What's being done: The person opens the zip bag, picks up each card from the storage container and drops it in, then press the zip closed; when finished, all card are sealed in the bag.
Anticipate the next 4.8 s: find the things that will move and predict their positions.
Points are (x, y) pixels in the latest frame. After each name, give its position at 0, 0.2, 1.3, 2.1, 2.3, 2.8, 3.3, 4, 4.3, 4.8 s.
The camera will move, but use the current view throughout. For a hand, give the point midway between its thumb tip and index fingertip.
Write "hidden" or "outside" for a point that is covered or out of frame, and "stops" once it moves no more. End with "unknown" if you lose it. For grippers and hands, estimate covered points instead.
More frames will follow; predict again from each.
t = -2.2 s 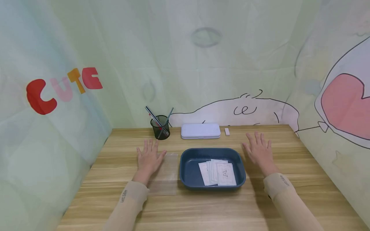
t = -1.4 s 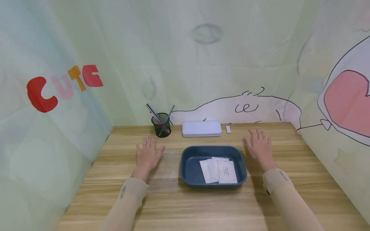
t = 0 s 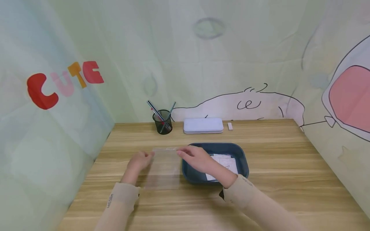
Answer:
clear plastic zip bag: (165, 168) (164, 168) (163, 167) (155, 168) (155, 168) (153, 166) (152, 165) (147, 162) (147, 160) (162, 159)
left hand: (144, 154) (144, 155) (144, 160) (141, 161) (142, 159) (143, 154) (147, 153) (139, 150) (138, 148) (144, 146)
right hand: (171, 150) (166, 152) (156, 162) (156, 163) (157, 163) (159, 163) (158, 165) (156, 165) (157, 161) (170, 145)

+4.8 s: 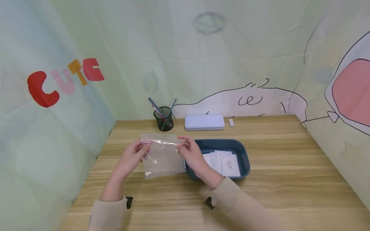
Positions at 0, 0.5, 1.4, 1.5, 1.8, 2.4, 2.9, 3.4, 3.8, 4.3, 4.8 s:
clear plastic zip bag: (163, 156) (177, 151) (199, 151) (199, 152) (200, 153) (200, 156) (189, 156) (187, 158) (190, 145) (191, 138) (182, 141)
left hand: (145, 144) (159, 141) (181, 138) (182, 138) (182, 137) (186, 137) (184, 141) (181, 133) (187, 146) (192, 145) (194, 147)
right hand: (171, 142) (182, 139) (204, 146) (204, 147) (208, 142) (209, 141) (201, 154) (195, 157) (194, 148) (193, 145) (193, 143)

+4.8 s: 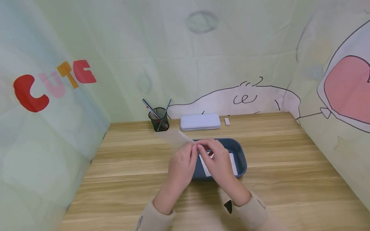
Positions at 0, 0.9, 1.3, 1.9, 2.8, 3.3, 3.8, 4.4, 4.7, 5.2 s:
clear plastic zip bag: (179, 142) (182, 143) (181, 143) (174, 143) (194, 140) (192, 152) (183, 148) (181, 149) (185, 148) (180, 149)
left hand: (190, 148) (189, 151) (189, 151) (192, 153) (198, 156) (196, 151) (199, 152) (200, 153) (197, 148) (186, 148)
right hand: (190, 144) (191, 146) (192, 143) (189, 144) (193, 146) (188, 155) (187, 155) (187, 157) (187, 153) (196, 147)

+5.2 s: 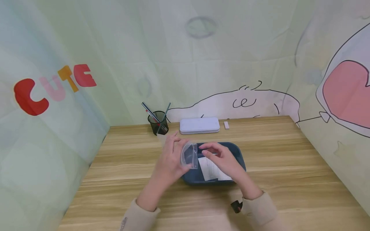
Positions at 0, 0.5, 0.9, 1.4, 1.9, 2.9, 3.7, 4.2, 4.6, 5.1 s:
clear plastic zip bag: (179, 152) (174, 154) (174, 155) stops
white card with butterfly drawing: (224, 172) (222, 167) (221, 165) (215, 164) (211, 168) (210, 168) (210, 167) (210, 165) (210, 163) (201, 155)
left hand: (184, 152) (178, 153) (179, 155) (178, 156) stops
right hand: (194, 150) (207, 164) (207, 171) (199, 170) (199, 165) (199, 166) (201, 159) (202, 156) (204, 152) (205, 148)

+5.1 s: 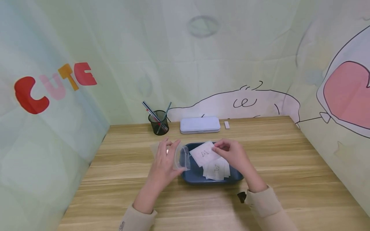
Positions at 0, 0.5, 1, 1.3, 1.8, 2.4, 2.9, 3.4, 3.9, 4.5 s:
clear plastic zip bag: (173, 156) (173, 156) (173, 156) (173, 156) (174, 156) (176, 158) (177, 159) (180, 161) (176, 158) (172, 157)
white card with butterfly drawing: (204, 154) (204, 146) (199, 148) (196, 151) (188, 155) (184, 159) (172, 162) (173, 165) hidden hidden
left hand: (177, 154) (177, 154) (176, 153) (177, 153) (180, 154) (185, 155) (190, 155) (194, 160) (183, 155) (177, 154)
right hand: (206, 148) (210, 142) (205, 144) (203, 147) (193, 151) (182, 156) (184, 163) (189, 168) (200, 150) (208, 162)

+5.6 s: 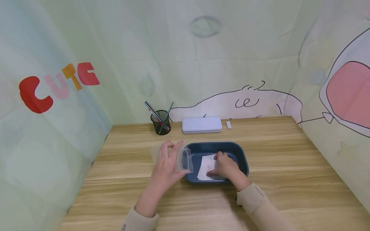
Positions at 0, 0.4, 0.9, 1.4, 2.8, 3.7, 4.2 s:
white card with butterfly drawing: (210, 168) (210, 168) (210, 164) (211, 160) (200, 152) (187, 159) (185, 163)
right hand: (204, 166) (204, 165) (204, 159) (205, 153) (205, 150) (188, 158) (180, 161)

